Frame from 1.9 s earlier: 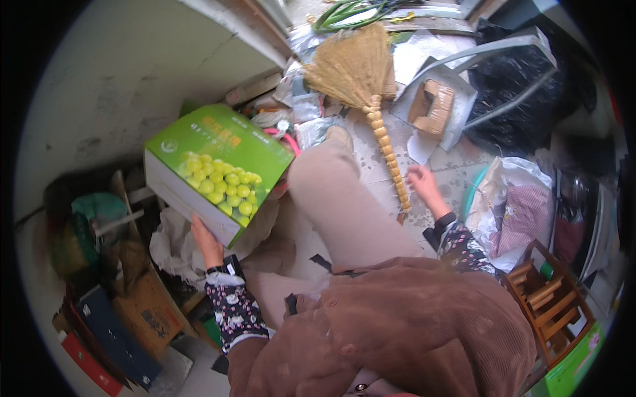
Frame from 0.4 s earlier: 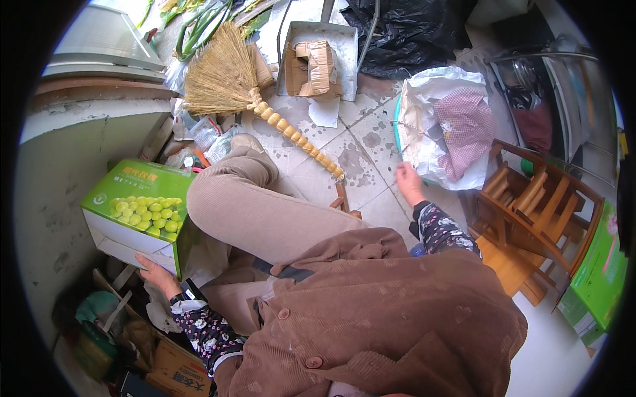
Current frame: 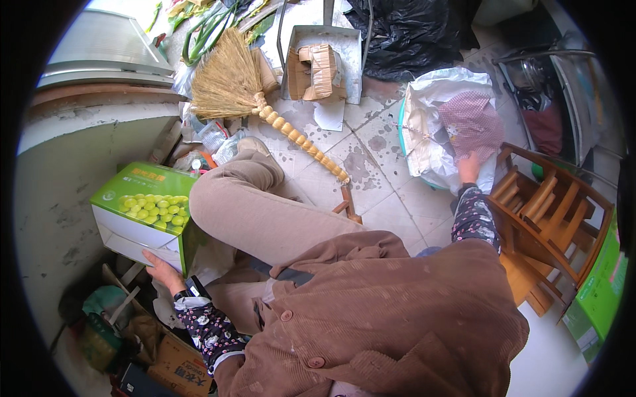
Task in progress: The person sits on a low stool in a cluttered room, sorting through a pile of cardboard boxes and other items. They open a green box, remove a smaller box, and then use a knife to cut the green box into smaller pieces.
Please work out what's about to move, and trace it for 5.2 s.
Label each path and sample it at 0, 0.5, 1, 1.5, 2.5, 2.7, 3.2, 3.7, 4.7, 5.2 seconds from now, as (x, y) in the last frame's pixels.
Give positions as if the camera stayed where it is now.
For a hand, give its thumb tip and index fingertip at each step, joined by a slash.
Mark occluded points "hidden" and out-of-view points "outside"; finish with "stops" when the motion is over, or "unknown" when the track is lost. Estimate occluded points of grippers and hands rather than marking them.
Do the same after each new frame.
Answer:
green grape-print cardboard box: (147, 214) (147, 213) (151, 213) (150, 208) (156, 200) (157, 199) (162, 197) (163, 194) (157, 200) (157, 200)
putty knife with blue handle: hidden (450, 147) (459, 151) (451, 123) (131, 190) (134, 188) (140, 191) (169, 199) (181, 202) (182, 208)
left hand: (144, 250)/(151, 255) (144, 248)/(153, 249) (150, 240)/(152, 246) (167, 222)/(160, 224) (179, 201)/(164, 215) (180, 200)/(165, 213) (180, 198)/(168, 210) (180, 200)/(171, 209) (176, 203)/(162, 216) (178, 205)/(165, 213)
right hand: (465, 157)/(467, 153) (460, 163)/(463, 157) (465, 169)/(473, 161) (464, 149)/(468, 139) (147, 196)/(151, 186) (148, 194)/(152, 183) (153, 196)/(160, 184) (190, 209)/(191, 195) (203, 212)/(204, 199) (192, 217)/(203, 216)

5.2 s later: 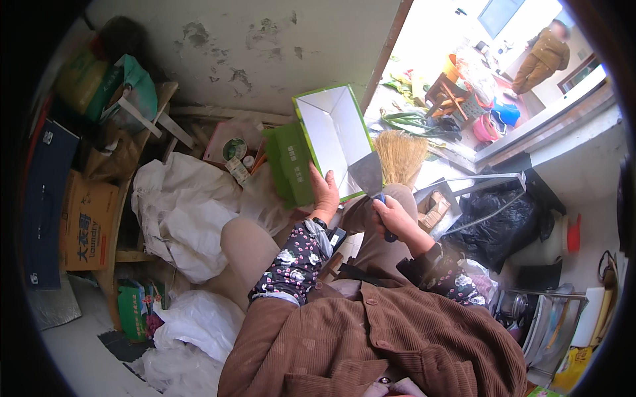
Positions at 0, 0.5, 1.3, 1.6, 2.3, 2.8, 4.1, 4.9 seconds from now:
green grape-print cardboard box: (324, 148) (322, 151) (311, 142) (308, 142) (299, 143) (298, 134) (312, 160) (293, 162)
putty knife with blue handle: (374, 189) (372, 189) (373, 199) (369, 154) (349, 163) (348, 178) (364, 103) (396, 150)
left hand: (331, 172)/(310, 160) (335, 177)/(315, 171) (311, 165)/(292, 158) (312, 174)/(296, 158) (314, 180)/(279, 167) (300, 174)/(261, 150) (279, 199)/(266, 193) (254, 178)/(230, 157)
right hand: (374, 201)/(376, 209) (368, 203)/(371, 210) (374, 223)/(377, 224) (362, 179)/(366, 174) (344, 186)/(346, 180) (339, 205)/(336, 195) (363, 128)/(364, 121) (383, 155)/(377, 156)

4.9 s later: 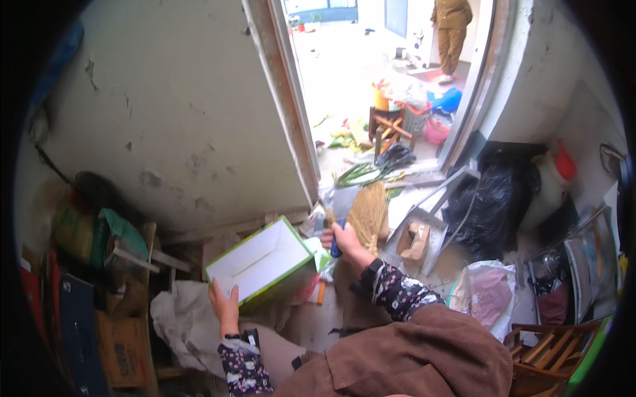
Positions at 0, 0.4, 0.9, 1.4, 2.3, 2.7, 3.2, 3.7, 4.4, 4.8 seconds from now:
putty knife with blue handle: (339, 218) (304, 245) (309, 233) (293, 248) (301, 252) (322, 257) (300, 239) (303, 262) (289, 249) (365, 225)
left hand: (237, 290)/(212, 279) (237, 293)/(221, 281) (280, 295)/(249, 270) (283, 294)/(260, 266) (288, 300)/(268, 272) (285, 299)/(263, 272) (287, 297)/(265, 271) (295, 295)/(269, 273) (288, 298)/(271, 281) (289, 294)/(265, 278)
right hand: (329, 229)/(326, 232) (313, 262)/(316, 257) (327, 247)/(333, 243) (311, 253)/(320, 244) (320, 251)/(333, 245) (338, 254)/(346, 245) (306, 246)/(320, 247) (310, 270)/(322, 276) (309, 252)/(316, 243) (369, 235)/(376, 229)

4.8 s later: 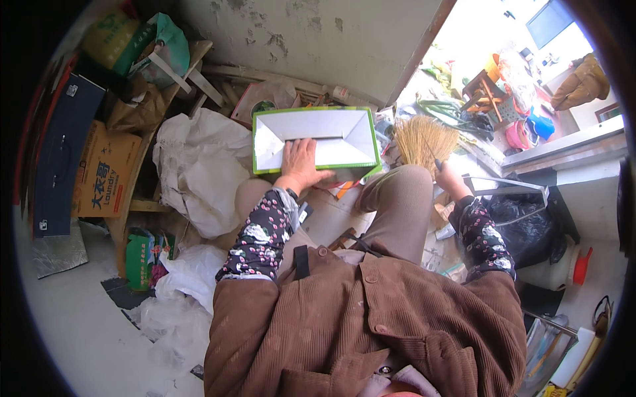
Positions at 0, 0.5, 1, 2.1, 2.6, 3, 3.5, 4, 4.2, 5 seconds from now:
green grape-print cardboard box: (315, 143) (316, 142) (320, 137) (314, 141) (309, 149) (309, 152) (306, 152) (313, 161) (311, 159) (310, 168)
putty knife with blue handle: (434, 157) (446, 154) (428, 200) hidden hidden hidden hidden hidden hidden hidden
left hand: (329, 173)/(314, 143) (316, 148)/(304, 128) (305, 138)/(303, 103) (311, 141)/(317, 112) (313, 141)/(316, 123) (314, 152)/(314, 125) (317, 156)/(313, 125) (312, 159)/(304, 136) (301, 146)/(299, 136) (297, 154)/(293, 144)
right hand: (433, 168)/(440, 168) (446, 171)/(449, 167) (429, 206)/(429, 204) (346, 149)/(376, 129) (346, 152)/(367, 138) (347, 149)/(363, 139) (332, 156)/(363, 129) (334, 162)/(360, 129) (332, 160)/(355, 128) (324, 162)/(322, 148)

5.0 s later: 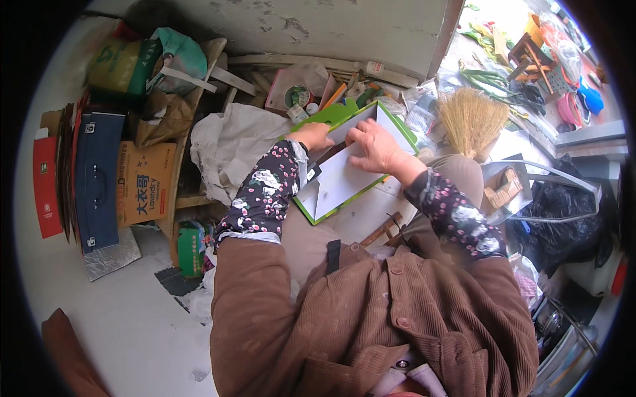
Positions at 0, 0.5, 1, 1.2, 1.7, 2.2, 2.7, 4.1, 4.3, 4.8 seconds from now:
green grape-print cardboard box: (346, 161) (353, 171) (354, 164) (357, 173) (349, 175) (358, 183) (358, 145) (261, 177) (259, 185) (275, 186)
left hand: (333, 144)/(328, 133) (328, 156)/(322, 117) (327, 162)/(336, 116) (321, 158)/(333, 138) (327, 164)/(329, 162) (319, 171)/(324, 155) (308, 191)/(251, 161) (240, 263)/(239, 252) (189, 259)/(197, 247) (234, 259)/(235, 249)
right hand: (358, 158)/(354, 143) (399, 224)/(395, 217) (401, 218)/(399, 214) (410, 221)/(409, 218) (407, 212)/(400, 176) (427, 157)/(418, 129) (460, 163)/(438, 123) (357, 226)/(334, 212) (353, 226)/(332, 212) (361, 190)/(376, 150)

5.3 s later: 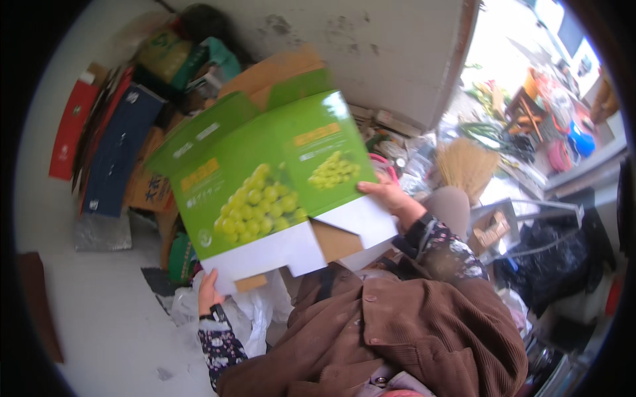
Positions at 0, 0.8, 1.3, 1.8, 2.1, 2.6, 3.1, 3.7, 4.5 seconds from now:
green grape-print cardboard box: (268, 179) (335, 77) (296, 168) (254, 180) (233, 157) (335, 155) (353, 163) (363, 170) (361, 169)
left hand: (215, 271)/(219, 262) (254, 153)/(238, 141) (271, 176)/(281, 168) (198, 230)/(190, 219) (176, 225)/(170, 215) (287, 189)/(282, 182) (315, 192)/(311, 186) (331, 205)/(329, 204) (332, 206)/(330, 206)
right hand: (360, 186)/(352, 175) (433, 162)/(428, 145) (372, 218)/(348, 198) (376, 214)/(379, 189) (383, 190)/(383, 182) (422, 175)/(421, 169) (377, 198)/(379, 174) (378, 213)/(375, 181) (378, 213)/(373, 182)

